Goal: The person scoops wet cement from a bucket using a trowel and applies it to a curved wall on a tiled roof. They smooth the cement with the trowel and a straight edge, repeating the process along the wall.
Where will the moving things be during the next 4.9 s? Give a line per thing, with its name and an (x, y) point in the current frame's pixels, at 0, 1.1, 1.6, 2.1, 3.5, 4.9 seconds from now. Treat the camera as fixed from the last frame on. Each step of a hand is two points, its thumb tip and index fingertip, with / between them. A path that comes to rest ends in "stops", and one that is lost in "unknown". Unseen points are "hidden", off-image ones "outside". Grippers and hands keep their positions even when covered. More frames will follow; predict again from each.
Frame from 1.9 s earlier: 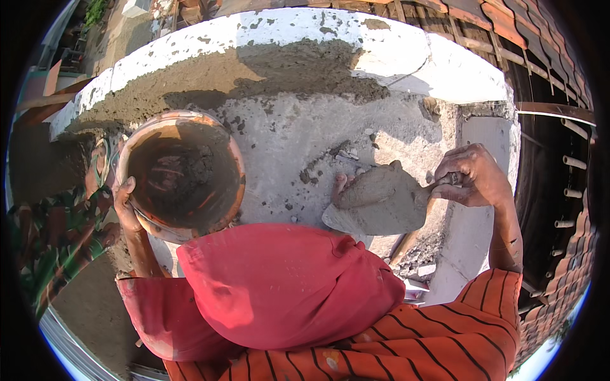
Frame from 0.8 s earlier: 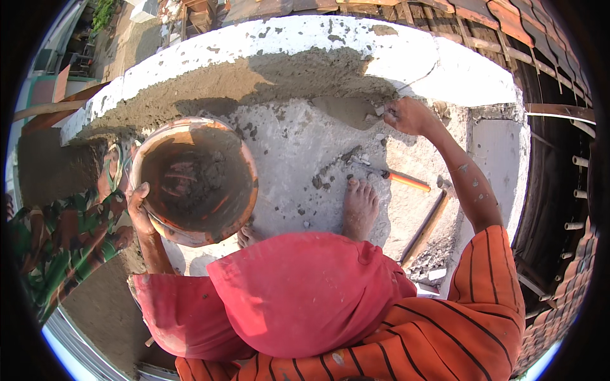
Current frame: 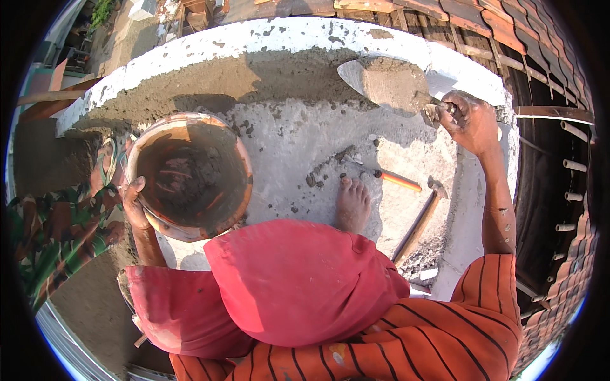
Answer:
steel trowel with wooden handle: (398, 88) (236, 176) (231, 176) (382, 176) (389, 113) (404, 133)
orange cement bucket with wire handle: (189, 177) (199, 180) (202, 171) (203, 178) (198, 181) (202, 183)
left hand: (138, 182)/(144, 166) (180, 161)/(180, 135) (169, 155)/(170, 128) (158, 176)/(166, 165) (148, 183)/(156, 174) (157, 189)/(156, 169)
right hand: (442, 113)/(445, 105) (254, 167)/(261, 160) (261, 180)/(264, 169) (423, 189)/(432, 183) (417, 123)/(419, 115) (425, 137)/(428, 127)

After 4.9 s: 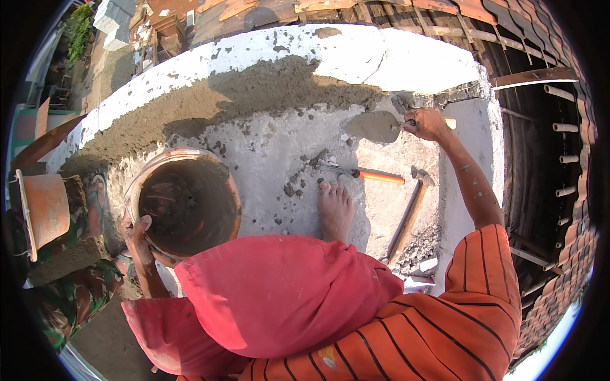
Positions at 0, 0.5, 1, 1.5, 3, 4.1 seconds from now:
steel trowel with wooden handle: (381, 127) (398, 102) (408, 216) (386, 164) (352, 229) (221, 191)
left hand: (143, 218)/(141, 199) (141, 216)/(140, 192) (150, 218)/(148, 194) (149, 219)/(149, 200) (140, 227)/(140, 213) (169, 193)/(170, 166)
right hand: (404, 128)/(406, 117) (424, 110)/(433, 100) (437, 201)/(434, 189) (416, 176)/(424, 179) (381, 245)/(383, 234) (252, 191)/(246, 182)

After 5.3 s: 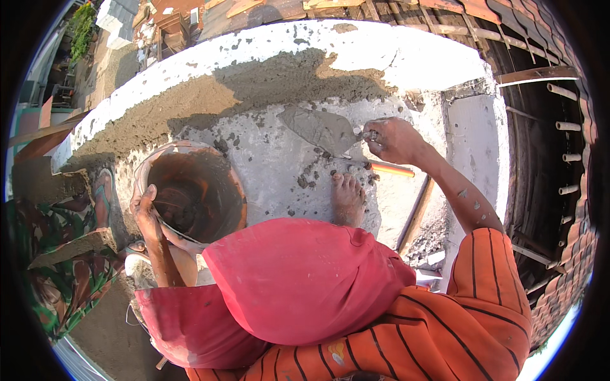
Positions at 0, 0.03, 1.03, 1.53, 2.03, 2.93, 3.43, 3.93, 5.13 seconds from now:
steel trowel with wooden handle: (331, 131) (342, 129) (386, 130) (372, 133) (417, 141) (411, 159) (369, 150) (359, 115) (340, 182)
left hand: (151, 189)/(152, 180) (150, 193)/(150, 182) (143, 205)/(146, 204) (145, 205)/(147, 195) (153, 201)/(158, 192) (156, 205)/(159, 194) (157, 205)/(157, 188) stops
right hand: (374, 143)/(368, 134) (383, 142)/(377, 133) (429, 146)/(430, 135) (394, 154)/(397, 157) (388, 178)/(392, 168) (431, 184)/(433, 176) (400, 159)/(399, 153) (384, 126)/(383, 114) (373, 179)/(379, 172)

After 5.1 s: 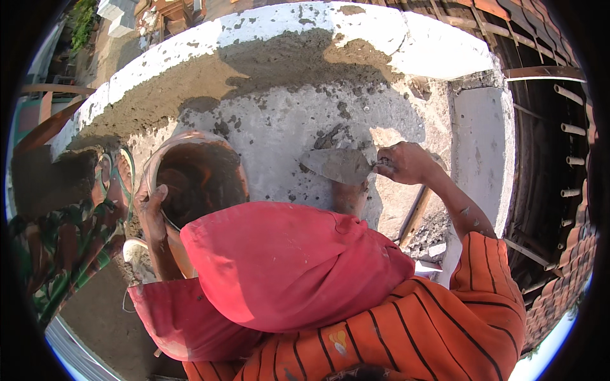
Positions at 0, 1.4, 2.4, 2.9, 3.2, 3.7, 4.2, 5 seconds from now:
steel trowel with wooden handle: (347, 167) (193, 160) (230, 177) (227, 146) (347, 102) (387, 102) (346, 100) (400, 69)
orange cement bucket with wire handle: (196, 185) (190, 180) (203, 174) (199, 164) (201, 166) (203, 166) (206, 164) (202, 166)
left hand: (161, 187)/(159, 166) (153, 183)/(153, 153) (191, 163)/(189, 143) (164, 164)/(158, 139) (169, 179)/(164, 154) (170, 185)/(167, 160) (171, 179)/(167, 157) (163, 181)/(159, 158)
right hand: (381, 166)/(387, 159) (246, 169)/(225, 159) (252, 177)/(257, 166) (268, 150)/(272, 136) (400, 117)/(399, 102) (449, 107)/(446, 110) (390, 109)/(391, 95) (440, 85)/(449, 78)

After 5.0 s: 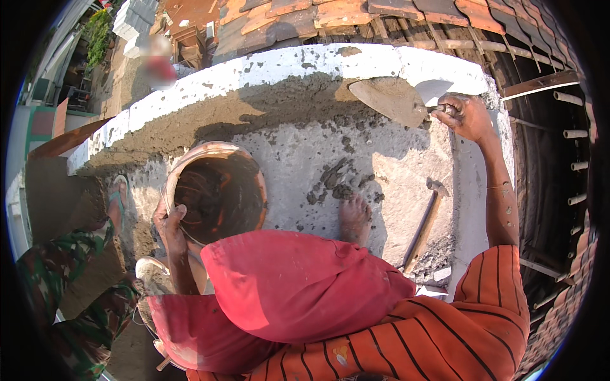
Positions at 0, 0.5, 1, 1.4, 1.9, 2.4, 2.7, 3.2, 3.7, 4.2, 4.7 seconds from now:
steel trowel with wooden handle: (398, 103) (430, 289) (357, 147) (347, 118) (400, 105) (397, 283) (427, 84) (303, 118) (385, 101) (410, 264) (419, 133)
left hand: (180, 207)/(177, 185) (183, 208)/(184, 196) (185, 212)/(183, 192) (180, 214)/(177, 194) (183, 212)/(178, 189) (185, 214)/(182, 193) (187, 216)/(185, 195) (189, 217)/(186, 196) (185, 216)/(184, 195) (190, 221)/(188, 198) (183, 207)/(180, 185)
right hand: (436, 115)/(445, 107) (465, 221)/(454, 207) (398, 148)/(402, 135) (383, 123)/(387, 109) (433, 117)/(440, 104) (457, 229)/(451, 204) (448, 112)/(453, 120) (344, 127)/(347, 113) (416, 117)/(419, 105) (462, 218)/(458, 192) (448, 153)/(448, 154)

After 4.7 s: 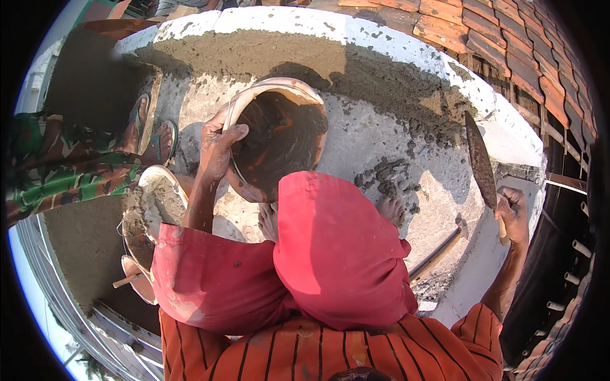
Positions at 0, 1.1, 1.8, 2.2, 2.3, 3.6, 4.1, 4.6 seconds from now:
steel trowel with wooden handle: (482, 170) (271, 119) (290, 144) (300, 157) (291, 158) (461, 264) (473, 160) (457, 151)
orange cement bucket with wire handle: (274, 139) (270, 128) (267, 138) (268, 136) (264, 138) (266, 127) (257, 129) (262, 130)
left hand: (245, 128)/(248, 105) (252, 94)/(262, 80) (286, 119)/(282, 97) (281, 119)/(286, 91) (273, 111)/(281, 87) (224, 114)/(227, 104) (207, 121)/(212, 111) (215, 120)/(219, 113)
right hand: (498, 197)/(496, 199) (325, 151)/(314, 129) (327, 156)/(329, 145) (319, 188)/(317, 174) (314, 187)/(308, 174) (510, 239)/(506, 225) (506, 186)/(510, 177) (473, 190)/(479, 175)

